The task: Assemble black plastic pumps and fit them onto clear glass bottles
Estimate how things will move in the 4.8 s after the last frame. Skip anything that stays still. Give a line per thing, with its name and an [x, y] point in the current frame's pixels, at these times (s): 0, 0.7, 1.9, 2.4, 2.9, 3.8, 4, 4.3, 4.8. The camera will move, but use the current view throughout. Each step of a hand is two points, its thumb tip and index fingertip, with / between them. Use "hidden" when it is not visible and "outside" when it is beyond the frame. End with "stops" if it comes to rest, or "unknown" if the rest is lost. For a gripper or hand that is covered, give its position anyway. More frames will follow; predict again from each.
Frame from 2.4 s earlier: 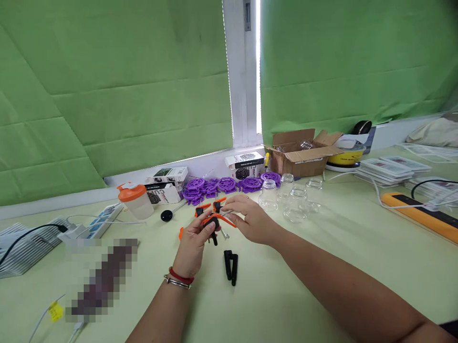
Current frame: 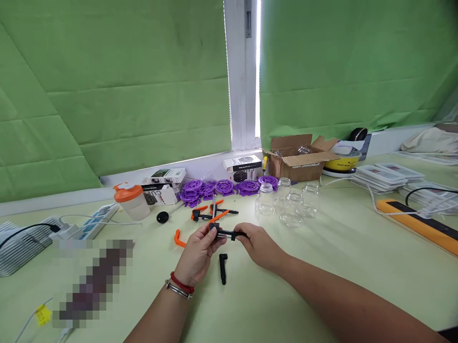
black round pump head with orange lever: [214, 229] [215, 227] [216, 226] [216, 227] [214, 228] [212, 228] [212, 227] [211, 225] [214, 219]
black plastic pump stem: [240, 234] [238, 231] [240, 229] [238, 231] [235, 233] [232, 236] [232, 237] [228, 239] [233, 249]
left hand: [218, 227]/[220, 227] [219, 228]/[222, 228] [221, 228]/[224, 225] [220, 230]/[222, 224] [225, 233]/[222, 227] [224, 236]/[221, 226] [222, 233]/[216, 217] [214, 230]/[209, 216] [242, 262]/[215, 209]
right hand: [241, 236]/[236, 238] [242, 232]/[235, 234] [243, 230]/[236, 231] [242, 233]/[235, 234] [238, 234]/[232, 237] [235, 237]/[230, 236] [233, 239]/[229, 237] [227, 242]/[227, 240] [232, 240]/[230, 241]

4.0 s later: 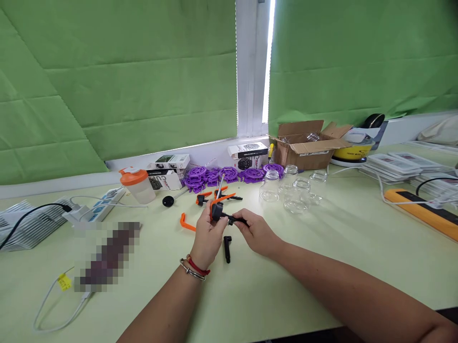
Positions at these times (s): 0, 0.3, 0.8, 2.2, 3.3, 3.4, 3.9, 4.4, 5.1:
black round pump head with orange lever: [217, 211] [217, 208] [220, 202] [217, 209] [208, 206] [198, 204] [201, 206] [204, 208] [216, 222]
black plastic pump stem: [238, 220] [234, 222] [239, 230] [231, 228] [222, 221] [212, 217] [214, 220] [217, 222] [225, 235]
left hand: [227, 216]/[221, 201] [220, 213]/[215, 199] [247, 243]/[221, 192] [235, 233]/[218, 198] [230, 228]/[210, 195] [222, 221]/[199, 193] [221, 225]/[204, 198] [224, 229]/[207, 202] [232, 245]/[222, 216]
right hand: [238, 222]/[233, 221] [232, 224]/[232, 223] [237, 223]/[235, 224] [232, 229]/[226, 228] [236, 215]/[229, 217] [238, 214]/[236, 212] [229, 225]/[229, 224] [233, 220]/[232, 223] [234, 232]/[226, 234]

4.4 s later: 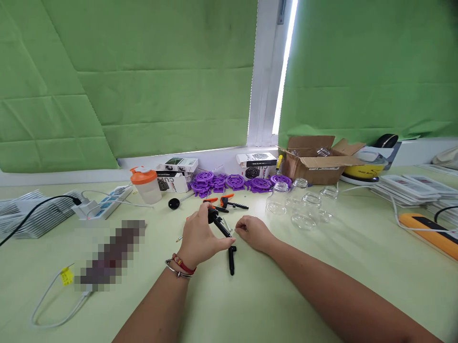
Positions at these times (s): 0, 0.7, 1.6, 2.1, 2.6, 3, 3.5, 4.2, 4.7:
black round pump head with orange lever: [213, 214] [224, 229] [226, 231] [226, 232] [225, 233] [227, 232] stops
black plastic pump stem: [224, 230] [232, 244] [233, 247] [233, 248] [232, 249] [234, 245] stops
left hand: [231, 238]/[215, 208] [240, 255]/[231, 224] [242, 264]/[231, 229] [242, 264]/[231, 229] [242, 266]/[230, 229] [243, 259]/[234, 230] [242, 258]/[234, 227] [247, 257]/[235, 226] [246, 256]/[228, 217]
right hand: [239, 229]/[237, 231] [242, 242]/[233, 243] [240, 241]/[236, 244] [240, 242]/[235, 243] [240, 243]/[234, 243] [241, 242]/[234, 242] stops

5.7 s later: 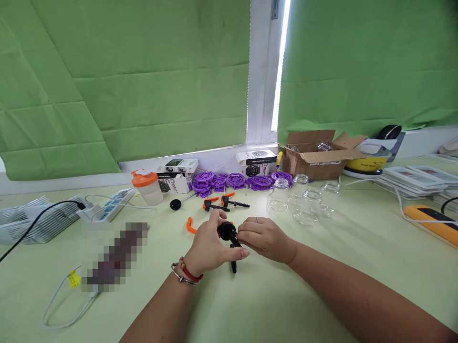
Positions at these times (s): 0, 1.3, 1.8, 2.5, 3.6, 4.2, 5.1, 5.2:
right hand: [241, 239]/[238, 241] [242, 241]/[241, 245] [240, 241]/[242, 244] [238, 243]/[237, 237] [242, 244]/[240, 239] [243, 250]/[243, 243] stops

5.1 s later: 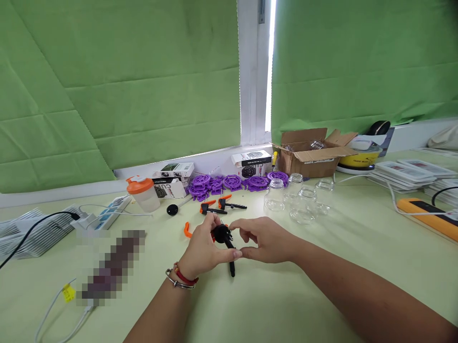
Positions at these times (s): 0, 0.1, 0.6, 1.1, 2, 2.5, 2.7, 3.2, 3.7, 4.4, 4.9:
black round pump head with orange lever: [221, 232] [221, 233] [221, 233] [220, 233] [210, 213] [211, 217] [211, 217] [192, 205] [182, 219] [185, 217] [185, 217]
black plastic pump stem: [230, 244] [230, 244] [229, 245] [228, 244] [230, 226] [232, 223] [231, 224] [206, 209] [192, 220] [202, 221] [202, 221]
orange angled pump lever: [188, 232] [188, 232] [188, 232] [188, 232] [188, 232] [188, 232] [188, 232] [193, 240] [190, 253] [191, 247] [233, 217]
left hand: [239, 253]/[222, 229] [238, 253]/[222, 229] [239, 254]/[223, 230] [239, 255]/[223, 230] [237, 241]/[209, 204] [215, 214]/[217, 213] [218, 215]/[217, 213] [193, 230]/[187, 225] [189, 238]/[190, 237] [175, 205]/[167, 202] [179, 213]/[170, 212]
right hand: [239, 256]/[233, 237] [240, 256]/[237, 241] [241, 255]/[235, 239] [244, 254]/[234, 239] [234, 234]/[242, 246] [238, 227]/[239, 228] [238, 227]/[238, 229] [215, 209]/[218, 213] [201, 221]/[205, 221] [212, 254]/[205, 254] [241, 225]/[235, 219]

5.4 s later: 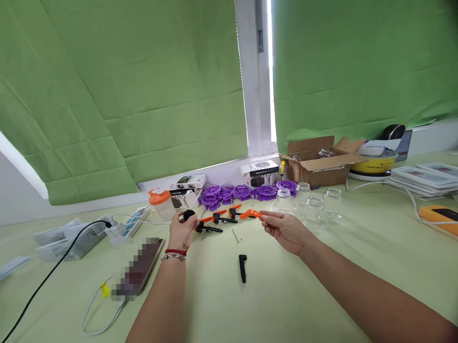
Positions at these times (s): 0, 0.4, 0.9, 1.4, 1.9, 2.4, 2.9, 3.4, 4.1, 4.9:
orange angled pump lever: [250, 213] [266, 202] [250, 216] [244, 229] [245, 225] [243, 232] [233, 220] [216, 214] [234, 221] [245, 233]
black round pump cap: [188, 215] [231, 221] [243, 222] [240, 228] [237, 231] [241, 232] [224, 225] [210, 224] [228, 227] [245, 240]
long silver screw: [235, 235] [235, 235] [235, 235] [235, 235] [235, 235] [235, 235] [235, 235] [234, 232] [243, 219] [241, 226]
left hand: [196, 215]/[188, 211] [241, 232]/[229, 216] [251, 240]/[237, 225] [246, 235]/[239, 222] [246, 237]/[237, 224] [249, 242]/[241, 220] [230, 227]/[226, 213] [215, 220]/[210, 211] [233, 228]/[229, 215] [252, 242]/[254, 232]
right hand: [263, 216]/[262, 214] [274, 209]/[272, 212] [259, 226]/[252, 221] [256, 232]/[253, 228] [260, 230]/[256, 225] [258, 231]/[253, 228] [256, 232]/[250, 224] [236, 240]/[238, 240] [248, 212]/[246, 216] [246, 218]/[241, 224]

